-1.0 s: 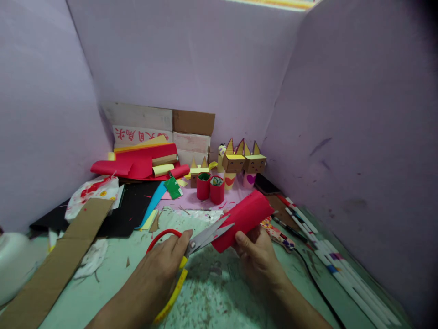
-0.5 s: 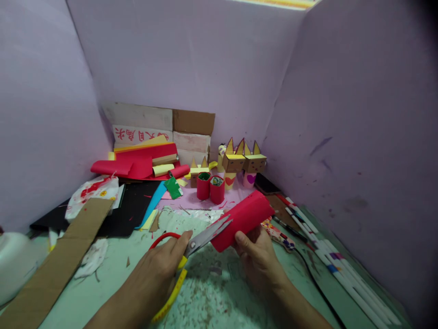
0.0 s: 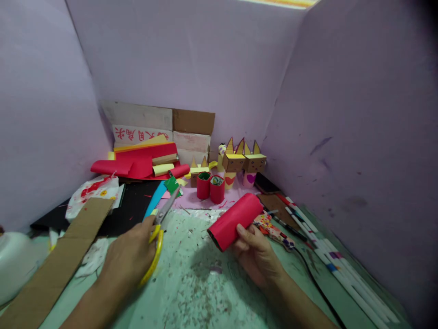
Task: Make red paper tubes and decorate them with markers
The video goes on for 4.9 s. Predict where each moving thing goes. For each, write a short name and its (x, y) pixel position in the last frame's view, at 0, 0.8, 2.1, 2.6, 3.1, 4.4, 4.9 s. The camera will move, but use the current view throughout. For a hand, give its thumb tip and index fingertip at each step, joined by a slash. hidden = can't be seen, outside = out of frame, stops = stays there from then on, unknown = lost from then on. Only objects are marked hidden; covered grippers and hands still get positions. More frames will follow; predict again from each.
scissors with red and yellow handles: (156, 225) (134, 229) stops
long red paper tube: (235, 222) (213, 247) (211, 241) (204, 238) (172, 181) (192, 208) (192, 208)
left hand: (153, 234)/(156, 224) (203, 267)/(206, 235) (198, 263)/(199, 238) (190, 236)/(185, 220) (174, 179)/(169, 165) (200, 220)/(194, 241) outside
right hand: (237, 224)/(234, 217) (226, 248)/(216, 224) (228, 246)/(224, 213) (213, 251)/(221, 230) (230, 208)/(236, 205) (221, 233)/(223, 211) (226, 193)/(233, 182)

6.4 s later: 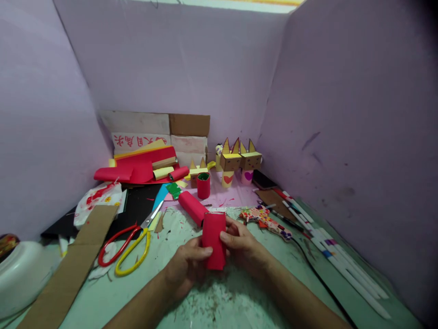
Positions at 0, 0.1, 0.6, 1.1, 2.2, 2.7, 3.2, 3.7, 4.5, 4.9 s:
short red tube with grey lining: (214, 240) (216, 237) (215, 240) (216, 235) (178, 213) (202, 245) (202, 248) (202, 249) (203, 246) (204, 241)
short red tube with green lining: (203, 186) (203, 186) (203, 186) (203, 186) (203, 186) (225, 248) (226, 250) (226, 250) (226, 249) (228, 241)
left hand: (216, 252)/(225, 239) (219, 250)/(220, 229) (215, 246)/(219, 235) (222, 253)/(217, 228) (189, 221)/(180, 208) (209, 265)/(209, 237) (208, 269)/(209, 248) (210, 274)/(207, 240) (203, 266)/(204, 250) (209, 264)/(205, 242)
right hand: (220, 234)/(210, 220) (216, 236)/(213, 218) (222, 233)/(209, 221) (210, 244)/(214, 215) (196, 189)/(204, 177) (221, 265)/(217, 233) (219, 274)/(213, 241) (218, 275)/(213, 245) (220, 274)/(216, 236) (221, 262)/(219, 235)

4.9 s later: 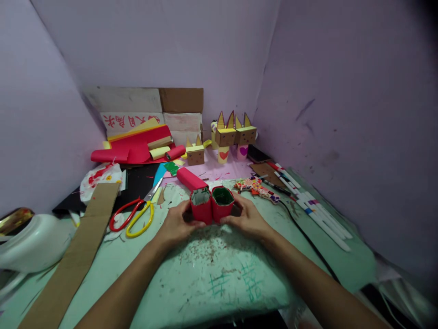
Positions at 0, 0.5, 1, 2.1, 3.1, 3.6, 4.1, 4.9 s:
short red tube with grey lining: (201, 206) (202, 209) (194, 159) (213, 168) stops
short red tube with green lining: (222, 204) (222, 207) (234, 191) (216, 210) (215, 203) (203, 200) (204, 199) (180, 194)
white marker with blue band: hidden hidden hidden hidden hidden hidden (314, 211) (207, 248)
left hand: (207, 223)/(203, 208) (206, 224)/(204, 208) (199, 171)/(195, 164) (223, 229)/(218, 212) (225, 223)/(221, 203) (215, 208)/(206, 206) (217, 209)/(205, 206) (184, 195)/(195, 201)
right hand: (216, 221)/(215, 201) (216, 222)/(215, 206) (226, 202)/(228, 187) (216, 213)/(221, 187) (209, 209)/(207, 195) (336, 175)/(328, 174) (316, 217)/(313, 219) (198, 233)/(198, 243)

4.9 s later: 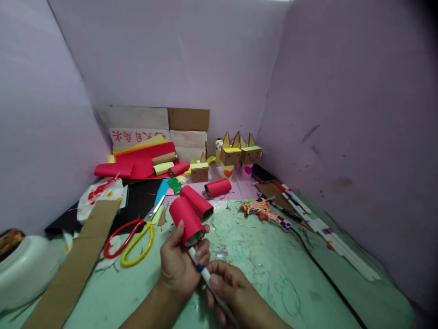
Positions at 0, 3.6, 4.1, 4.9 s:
short red tube with green lining: (186, 221) hidden hidden (201, 229)
white marker with blue band: (214, 289) (286, 235) (301, 199) (240, 234)
right hand: (204, 268)/(202, 278) (286, 239)/(275, 223) (303, 204)/(297, 201) (225, 228)/(227, 236)

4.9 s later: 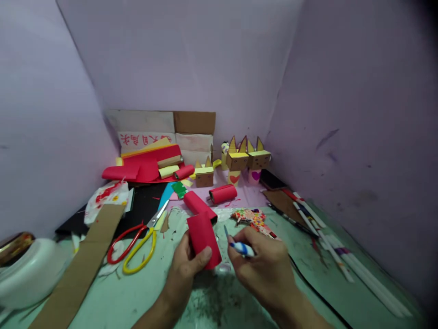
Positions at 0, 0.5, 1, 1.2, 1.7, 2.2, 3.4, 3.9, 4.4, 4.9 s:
short red tube with green lining: (204, 241) (199, 245) (203, 237) (207, 237) (206, 248) (209, 252) (206, 255) (206, 253) (204, 251) (209, 251)
white marker with blue band: (246, 250) (235, 232) (241, 233) (242, 234) (238, 236) (235, 237) (235, 242) (234, 239) (233, 239) (237, 238)
light blue paper heart: (227, 234) (203, 245) (212, 242) (211, 240) (209, 242) (210, 244) (208, 250) (208, 247) (206, 245) (210, 246)
white marker cap: hidden (211, 274) (212, 273) (212, 273) hidden hidden hidden (205, 287) stops
left hand: (213, 243)/(207, 227) (205, 239)/(207, 230) (216, 252)/(209, 227) (221, 250)/(207, 222) (210, 243)/(211, 227) (214, 249)/(212, 230) (213, 253)/(209, 250) (211, 252)/(211, 244) (209, 243)/(209, 241) (213, 251)/(213, 234)
right hand: (230, 243)/(232, 251) (209, 231)/(212, 248) (210, 236)/(221, 241) (211, 234)/(223, 244) (208, 239)/(219, 238) (206, 244)/(206, 232) (206, 246)/(207, 236) (205, 246)/(206, 235) (203, 250)/(202, 232) (208, 248)/(208, 233)

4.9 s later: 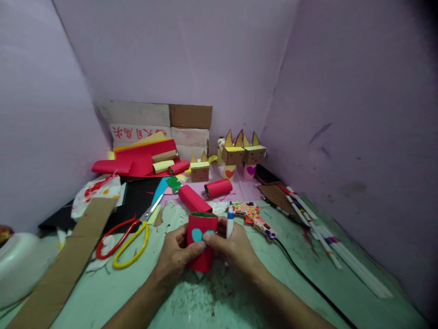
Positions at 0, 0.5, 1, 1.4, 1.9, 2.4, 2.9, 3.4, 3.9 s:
short red tube with green lining: (201, 242) (193, 238) (197, 238) (200, 242) stops
white marker with blue band: (230, 228) (237, 219) (263, 194) (240, 224) (231, 223) (226, 228) (224, 230) (225, 226) (227, 222)
light blue paper heart: (203, 237) (195, 232) (199, 232) (204, 234) stops
left hand: (206, 241)/(206, 226) (204, 233)/(199, 226) (205, 236)/(202, 231) (209, 240)/(207, 234) (215, 241)/(206, 242) stops
right hand: (200, 238)/(200, 224) (229, 201)/(231, 202) (248, 218)/(241, 197) (219, 224)/(211, 222) (210, 230)/(206, 232) (205, 235)/(202, 240) (204, 236)/(199, 240) (205, 232)/(199, 237) (206, 226)/(203, 229)

